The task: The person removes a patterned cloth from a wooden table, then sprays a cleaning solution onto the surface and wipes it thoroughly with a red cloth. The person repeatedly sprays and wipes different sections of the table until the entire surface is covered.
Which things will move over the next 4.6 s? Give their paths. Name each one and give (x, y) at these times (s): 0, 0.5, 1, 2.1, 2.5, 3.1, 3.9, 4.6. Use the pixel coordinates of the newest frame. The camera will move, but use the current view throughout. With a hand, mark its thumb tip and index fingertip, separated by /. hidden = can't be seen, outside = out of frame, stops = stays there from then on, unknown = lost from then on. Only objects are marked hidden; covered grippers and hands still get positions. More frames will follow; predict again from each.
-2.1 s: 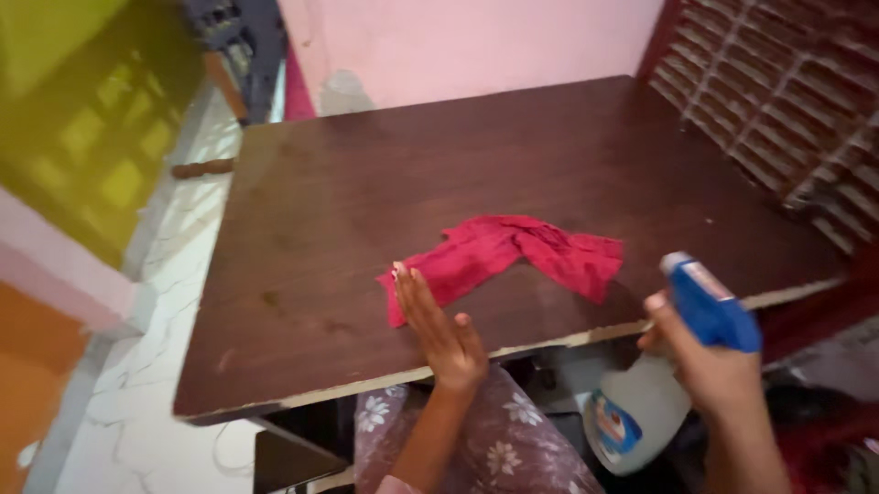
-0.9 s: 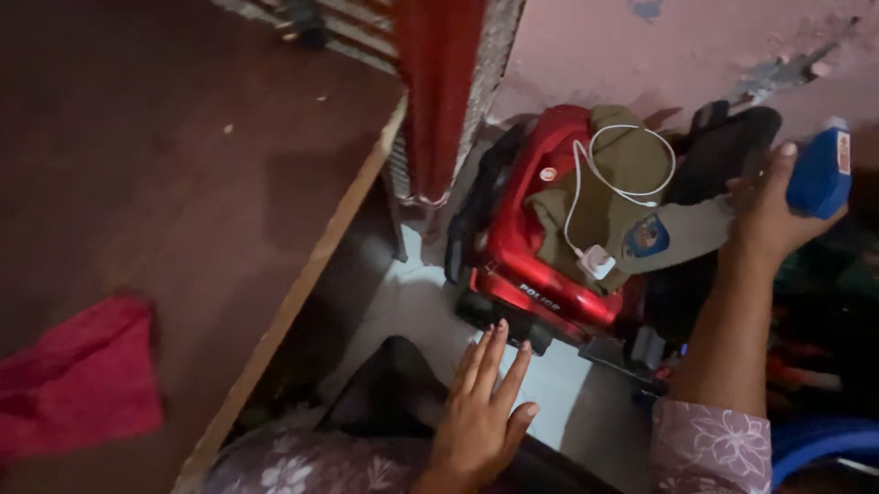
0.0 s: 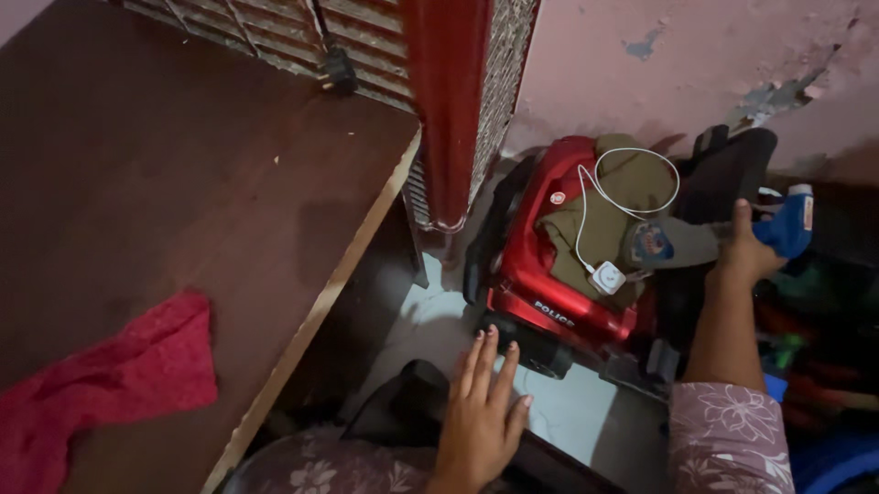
spray bottle with blue trigger head: (707, 242) (679, 228) (681, 211) hidden hidden hidden hidden hidden
red cloth: (89, 384) (89, 384) (89, 384) (89, 384) (82, 409) (113, 472) (120, 466) outside
left hand: (529, 399)/(511, 344) (509, 403)/(489, 345) (556, 382)/(542, 325) (311, 390)/(258, 349) outside outside outside outside
right hand: (738, 206)/(767, 210) (697, 192)/(728, 171) (700, 170)/(746, 167) (319, 233)/(323, 224) (73, 412)/(34, 374) (108, 339)/(81, 318) outside outside

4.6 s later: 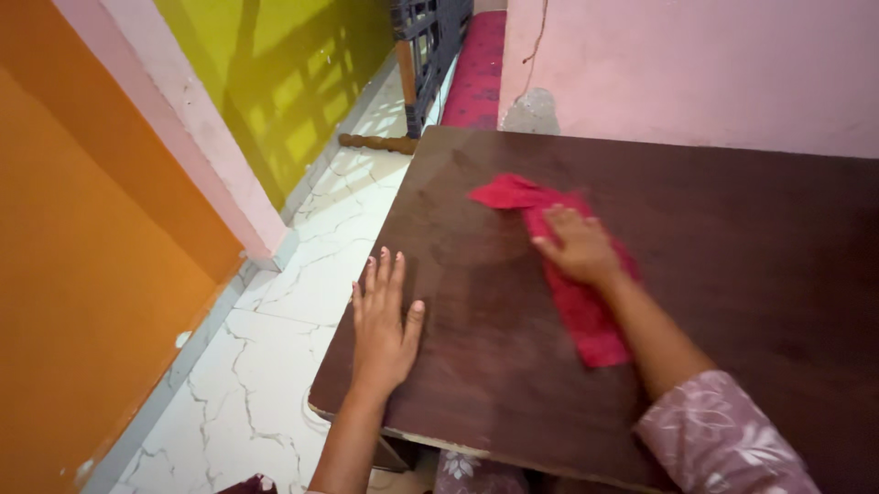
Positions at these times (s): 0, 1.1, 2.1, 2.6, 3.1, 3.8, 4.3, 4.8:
red cloth: (570, 261) (524, 266) (417, 276) (570, 191) (719, 207) (475, 165) (446, 254) (576, 333)
left hand: (420, 301)/(398, 254) (455, 329)/(438, 268) (343, 192)/(354, 187) (384, 212)/(373, 187) (396, 210)/(380, 193) (389, 212)/(377, 196) (384, 200)/(373, 185) (408, 211)/(401, 194)
right hand: (539, 241)/(551, 209) (504, 256)/(503, 222) (366, 280)/(367, 251) (553, 174)/(570, 156) (690, 187)/(725, 186) (422, 154)/(426, 135) (386, 272)/(375, 254) (584, 378)/(564, 335)

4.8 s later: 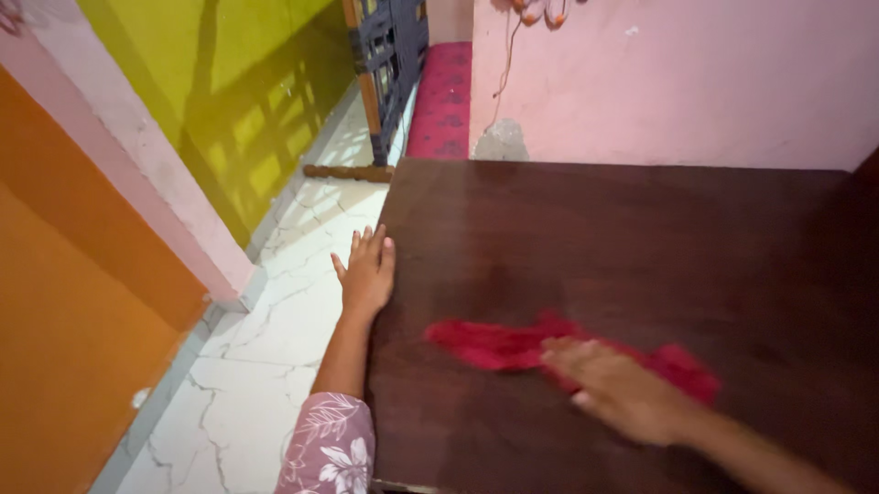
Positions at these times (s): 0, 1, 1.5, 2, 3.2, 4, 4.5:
red cloth: (563, 350) (439, 386) (711, 293) (530, 322) (799, 414) (561, 391) (814, 343)
left hand: (388, 243)/(380, 227) (368, 248)/(367, 229) (319, 367)/(308, 338) (281, 367)/(297, 329) (545, 386)/(532, 342) (558, 400)/(553, 356) (732, 431)/(713, 373)
right hand: (577, 397)/(553, 355) (390, 430)/(388, 378) (694, 296)/(702, 269) (478, 342)/(488, 310) (780, 433)/(769, 379) (528, 458)/(509, 402) (801, 346)/(805, 309)

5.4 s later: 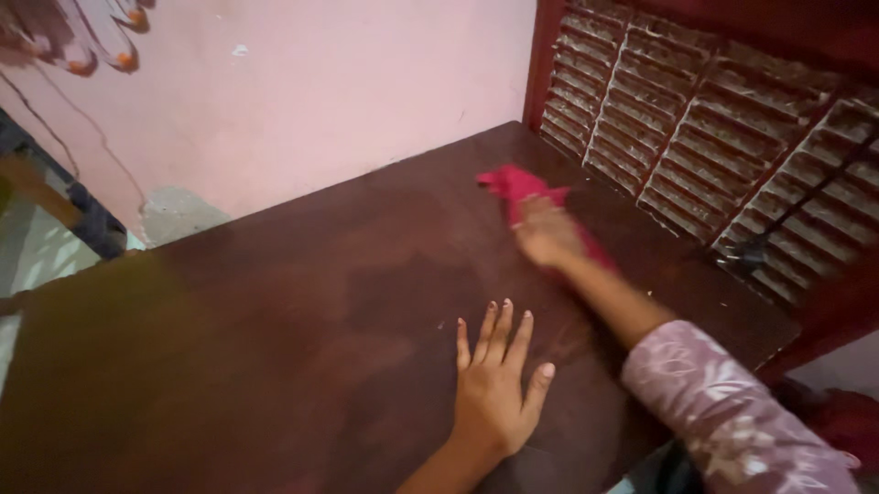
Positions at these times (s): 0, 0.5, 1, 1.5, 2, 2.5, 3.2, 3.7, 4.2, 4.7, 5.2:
red cloth: (536, 209) (454, 314) (570, 191) (647, 271) (650, 302) (531, 179) (440, 174) (288, 243) (536, 186) (571, 187) (342, 249)
flat black plastic strip: hidden hidden hidden hidden hidden hidden hidden (286, 196) (324, 166) stops
left hand: (548, 366)/(524, 313) (535, 365)/(509, 308) (525, 364)/(500, 313) (526, 359)/(503, 311) (512, 349)/(490, 302) (500, 387)/(472, 341) (480, 340)/(454, 305) (391, 315)/(359, 275) (420, 314)/(399, 282) (327, 349)/(300, 318) (328, 349)/(299, 311)
right hand: (517, 224)/(529, 198) (452, 342)/(432, 314) (555, 167)/(567, 151) (632, 277)/(638, 238) (600, 259)/(611, 226) (505, 150)/(520, 131) (402, 180)/(412, 161) (239, 273)/(237, 240) (527, 185)/(533, 164) (545, 194)/(564, 170) (319, 263)/(320, 228)

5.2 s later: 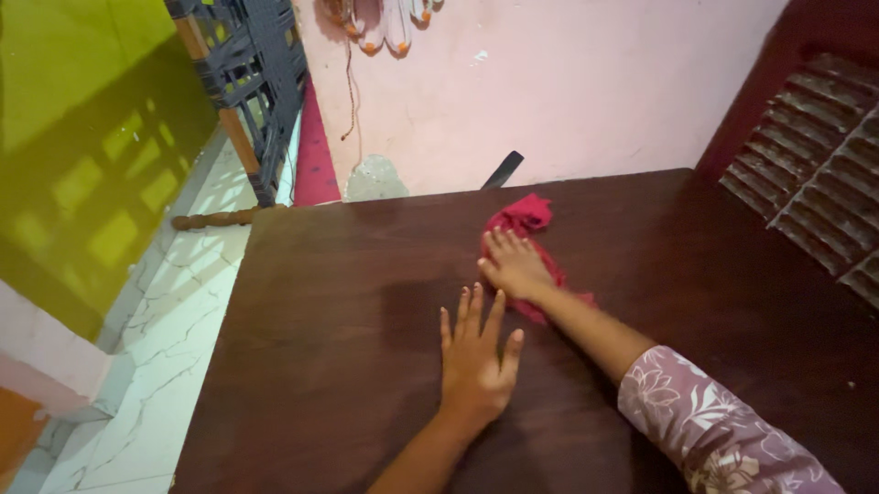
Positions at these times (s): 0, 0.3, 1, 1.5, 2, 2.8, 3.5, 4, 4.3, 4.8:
red cloth: (526, 250) (515, 266) (515, 266) (515, 266) (506, 257) (733, 242) (507, 215) (250, 262) (436, 245) (746, 273)
left hand: (520, 333)/(497, 291) (519, 332)/(497, 289) (513, 328)/(493, 289) (507, 324)/(485, 287) (506, 326)/(486, 285) (503, 330)/(486, 288) (491, 291)/(467, 257) (377, 258)/(336, 224) (457, 349)/(435, 304) (536, 423)/(518, 371)
right hand: (484, 258)/(493, 226) (496, 203)/(488, 196) (483, 190)/(498, 189) (497, 159)/(511, 168) (455, 266)/(465, 238) (708, 226)/(734, 211) (476, 214)/(484, 198) (300, 278)/(293, 254) (424, 251)/(421, 229) (729, 264)/(743, 245)

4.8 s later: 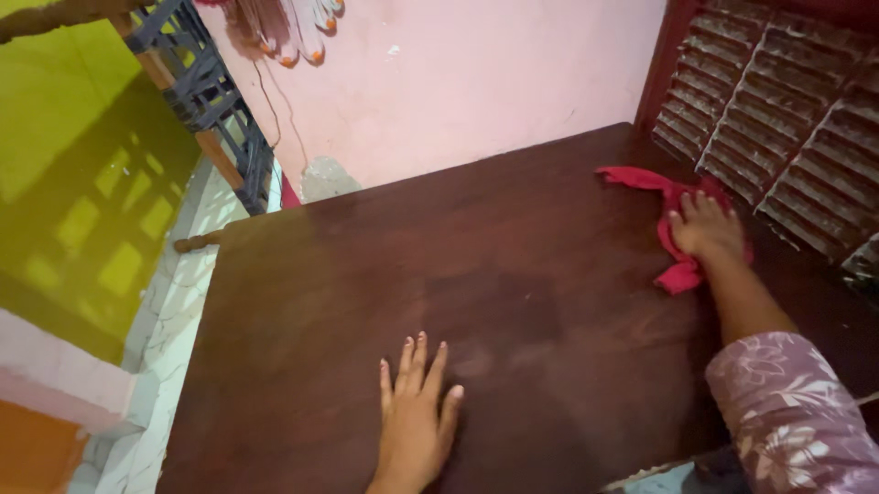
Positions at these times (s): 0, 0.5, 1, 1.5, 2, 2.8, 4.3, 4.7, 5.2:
red cloth: (680, 220) (555, 230) (159, 449) (487, 289) (763, 275) (458, 446) (341, 425) outside (639, 394)
left hand: (456, 390)/(439, 346) (433, 369)/(416, 328) (283, 447)/(260, 402) (428, 417)/(402, 376) (517, 409)/(490, 366) (494, 449)/(462, 386) (281, 477)/(243, 449) outside (478, 453)/(445, 411)
right hand: (668, 212)/(682, 191) (526, 237)/(538, 224) (235, 454)/(221, 429) (471, 284)/(466, 258) (741, 264)/(748, 238) (446, 465)/(424, 413) (304, 434)/(292, 408) outside (613, 368)/(597, 322)

